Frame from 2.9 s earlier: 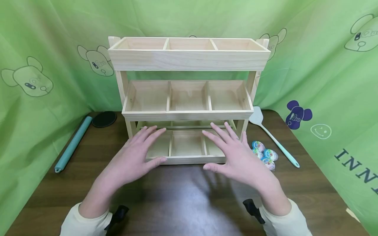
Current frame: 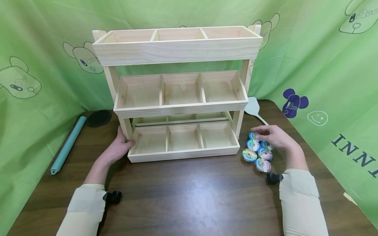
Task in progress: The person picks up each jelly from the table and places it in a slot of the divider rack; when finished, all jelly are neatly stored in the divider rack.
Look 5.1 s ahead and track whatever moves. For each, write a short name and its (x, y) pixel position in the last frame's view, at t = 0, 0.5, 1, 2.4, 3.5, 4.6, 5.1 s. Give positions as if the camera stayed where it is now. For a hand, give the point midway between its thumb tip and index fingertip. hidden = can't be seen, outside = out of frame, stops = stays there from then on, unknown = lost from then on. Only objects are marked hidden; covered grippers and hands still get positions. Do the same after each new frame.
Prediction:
jelly cup with colorful lid: (253, 136) (255, 135) (255, 134) (257, 128) (243, 136) (205, 141) (195, 141)
right hand: (257, 135) (257, 133) (256, 133) (259, 128) (244, 137) (206, 143) (195, 143)

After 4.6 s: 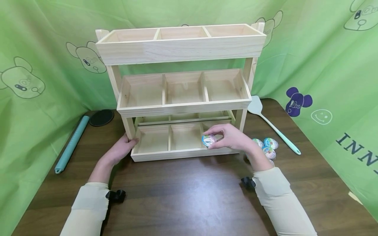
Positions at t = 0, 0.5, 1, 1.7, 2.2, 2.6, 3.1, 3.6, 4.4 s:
jelly cup with colorful lid: (209, 140) (199, 140) (187, 138) (170, 136) (166, 131) (159, 132) (154, 134) (149, 134) (145, 136)
right hand: (209, 142) (198, 142) (187, 140) (169, 137) (164, 133) (157, 133) (153, 135) (149, 135) (145, 138)

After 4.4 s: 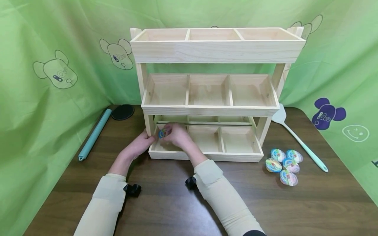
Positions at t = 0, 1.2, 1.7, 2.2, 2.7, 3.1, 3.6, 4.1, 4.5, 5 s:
right hand: (164, 136) (163, 139) (168, 129) (165, 136) (185, 139) (208, 143) (238, 141) (268, 143) (284, 147) (298, 149)

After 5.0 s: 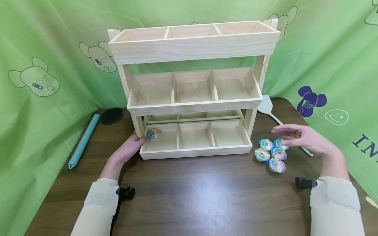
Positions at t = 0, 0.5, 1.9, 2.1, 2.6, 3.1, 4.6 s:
jelly cup with colorful lid: (281, 144) (281, 144) (283, 138) (283, 135) (278, 136) (263, 137) (213, 134)
right hand: (283, 138) (287, 141) (285, 138) (286, 135) (280, 136) (265, 138) (213, 137)

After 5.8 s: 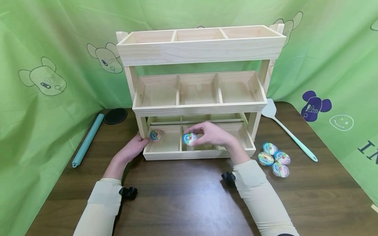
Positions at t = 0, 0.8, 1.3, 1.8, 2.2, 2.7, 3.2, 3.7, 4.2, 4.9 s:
jelly cup with colorful lid: (190, 138) (177, 137) (169, 139) (166, 142) stops
right hand: (190, 141) (176, 139) (168, 141) (164, 144) (164, 145) (164, 146) (164, 143) (167, 133) (176, 138) (208, 143)

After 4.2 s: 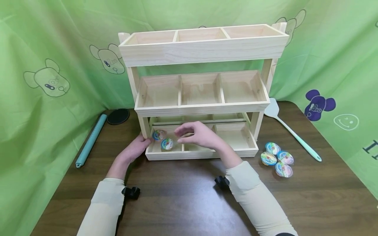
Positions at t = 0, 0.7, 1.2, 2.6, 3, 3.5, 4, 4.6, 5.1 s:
right hand: (178, 138) (210, 143) (232, 145) (274, 142) (274, 147) (273, 147) stops

